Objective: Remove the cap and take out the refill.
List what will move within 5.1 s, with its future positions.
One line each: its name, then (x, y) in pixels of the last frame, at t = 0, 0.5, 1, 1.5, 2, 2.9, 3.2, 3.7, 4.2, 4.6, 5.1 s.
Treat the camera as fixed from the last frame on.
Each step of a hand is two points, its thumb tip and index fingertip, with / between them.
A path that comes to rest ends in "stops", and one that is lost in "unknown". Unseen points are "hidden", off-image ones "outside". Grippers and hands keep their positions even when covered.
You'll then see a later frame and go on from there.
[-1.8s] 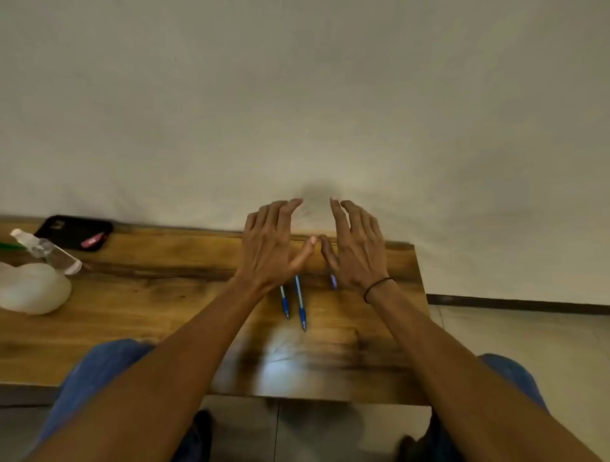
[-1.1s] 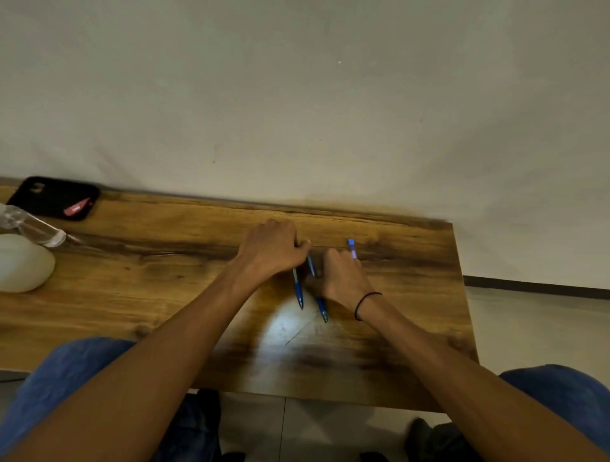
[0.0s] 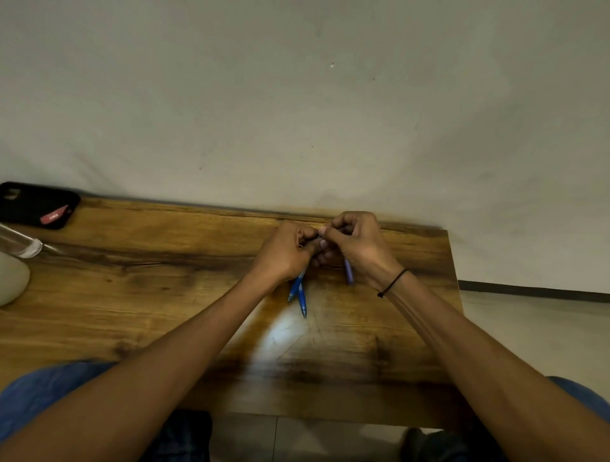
blue mechanical pencil: (303, 271) (304, 276) (313, 272) (311, 274) (313, 276) (316, 287) stops
translucent purple lead tube: (348, 271) (348, 271) (348, 271) (349, 271) (349, 272) (351, 257) (353, 259) (363, 258) (362, 256) (338, 247) (317, 242)
small blue tube cap: hidden hidden hidden hidden hidden (339, 243) (340, 243) (339, 255) (338, 267) stops
left hand: (323, 239)/(326, 251) (323, 241)/(330, 243) (323, 242)/(317, 234) (316, 244)/(307, 232) (317, 238)/(306, 230) (341, 242)/(342, 245) (338, 240)/(339, 241) (338, 254)/(336, 260) (329, 239)/(327, 251) (254, 201)/(320, 196) (243, 199)/(317, 189)
right hand: (320, 229)/(324, 234) (322, 227)/(325, 233) (329, 239)/(328, 237) (330, 247)/(335, 243) (344, 245)/(355, 239) (339, 249)/(351, 249) (340, 249)/(351, 248) (352, 251)/(360, 252) (354, 250)/(359, 247) (334, 249)/(334, 239) (327, 243)/(323, 233)

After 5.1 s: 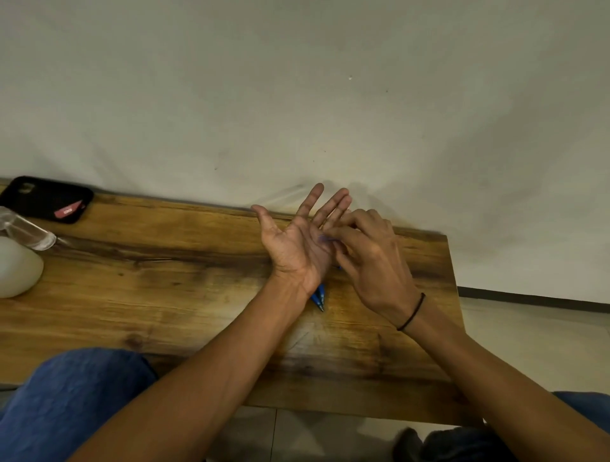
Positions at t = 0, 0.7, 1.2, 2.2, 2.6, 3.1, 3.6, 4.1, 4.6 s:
translucent purple lead tube: (330, 239) (335, 235) (345, 227) (363, 214) (363, 215) (370, 214) (371, 215) (363, 244) (356, 254)
thin pencil lead: hidden hidden hidden (338, 210) (339, 211) (340, 211) (332, 197) (333, 210) (336, 220)
left hand: (259, 198)/(326, 192) (258, 194)/(326, 189) (266, 181)/(320, 184) (335, 212)/(338, 205) (336, 213)/(337, 211) (324, 206)/(326, 207) (307, 196)/(310, 197) (310, 206)/(313, 208) (316, 216)/(318, 219)
right hand: (336, 242)/(332, 232) (340, 238)/(333, 222) (347, 235)/(341, 222) (361, 222)/(363, 201) (362, 223)/(364, 201) (370, 220)/(374, 193) (366, 217)/(382, 197) (363, 248)/(364, 236) (353, 253)/(359, 249)

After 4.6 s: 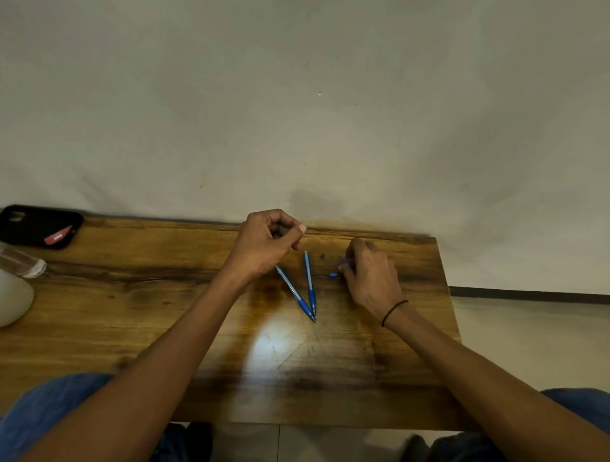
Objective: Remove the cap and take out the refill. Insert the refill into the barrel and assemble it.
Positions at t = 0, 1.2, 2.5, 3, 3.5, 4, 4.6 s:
blue mechanical pencil: (310, 283) (310, 283) (326, 249) (324, 249) (326, 247) (320, 239) (314, 236)
thin pencil lead: (321, 230) (326, 226) (335, 226) (333, 228) hidden hidden hidden
left hand: (301, 227)/(303, 230) (308, 231)/(307, 247) (325, 249)/(319, 245) (326, 248)/(321, 240) (327, 243)/(326, 234) (321, 237)/(318, 234) (315, 233)/(311, 230)
right hand: (343, 261)/(348, 257) (339, 225)/(341, 220) (343, 217)/(346, 218) (337, 222)/(340, 222) (333, 224)/(336, 219) (348, 244)/(337, 236) (332, 252)/(327, 245)

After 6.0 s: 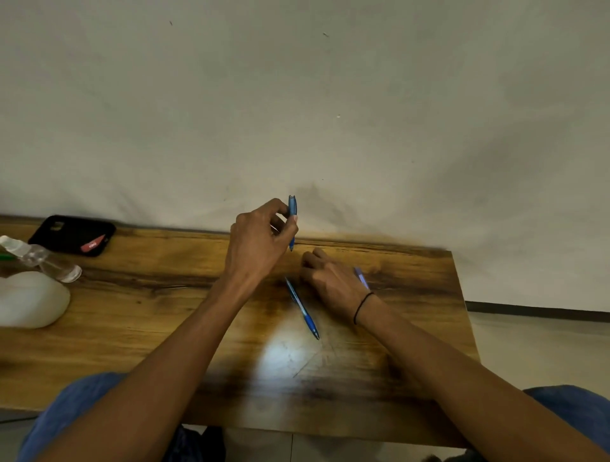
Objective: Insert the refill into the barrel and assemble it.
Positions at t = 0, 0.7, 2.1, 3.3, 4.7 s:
blue mechanical pencil: (293, 223) (306, 233) (322, 248) (407, 169) (418, 165)
small translucent pencil end cap: hidden (331, 243) (332, 228) (432, 118) (459, 99)
left hand: (293, 214)/(289, 215) (309, 226)/(305, 226) (326, 244)/(321, 239) (296, 235)/(308, 224) (290, 223)/(300, 217)
right hand: (307, 277)/(303, 275) (334, 245)/(328, 244) (338, 227)/(332, 224) (432, 115)/(404, 154) (453, 92)/(442, 145)

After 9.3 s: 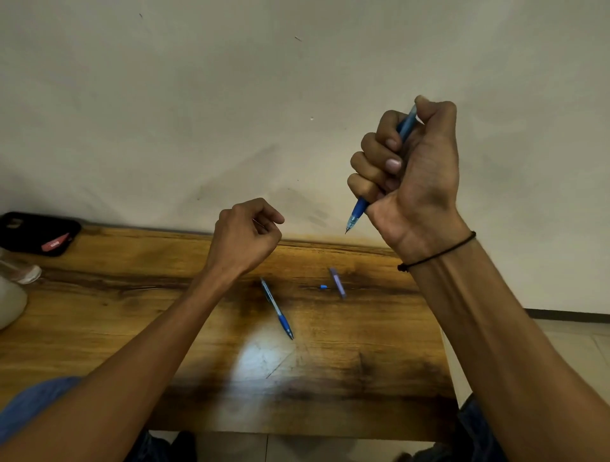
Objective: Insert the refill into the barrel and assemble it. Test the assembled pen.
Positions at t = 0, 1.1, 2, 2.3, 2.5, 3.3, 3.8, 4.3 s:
blue mechanical pencil: (381, 169) (300, 296) (291, 305) (287, 309) stops
blue mechanical pencil: (276, 308) (276, 308) (268, 301) (273, 287) (269, 275) (264, 288) (261, 291) (252, 289)
left hand: (270, 228)/(280, 221) (275, 234)/(279, 234) (264, 233)/(266, 237) (271, 247)/(264, 260) (277, 250)/(276, 259) (280, 267)/(286, 257) (273, 268)/(274, 260) (266, 265)/(267, 260)
right hand: (412, 107)/(400, 150) (286, 269)/(302, 269) (263, 299)/(272, 291) (269, 274)/(278, 280) (275, 265)/(276, 270) (286, 251)/(288, 256) (289, 249)/(291, 253) (284, 278)/(282, 281)

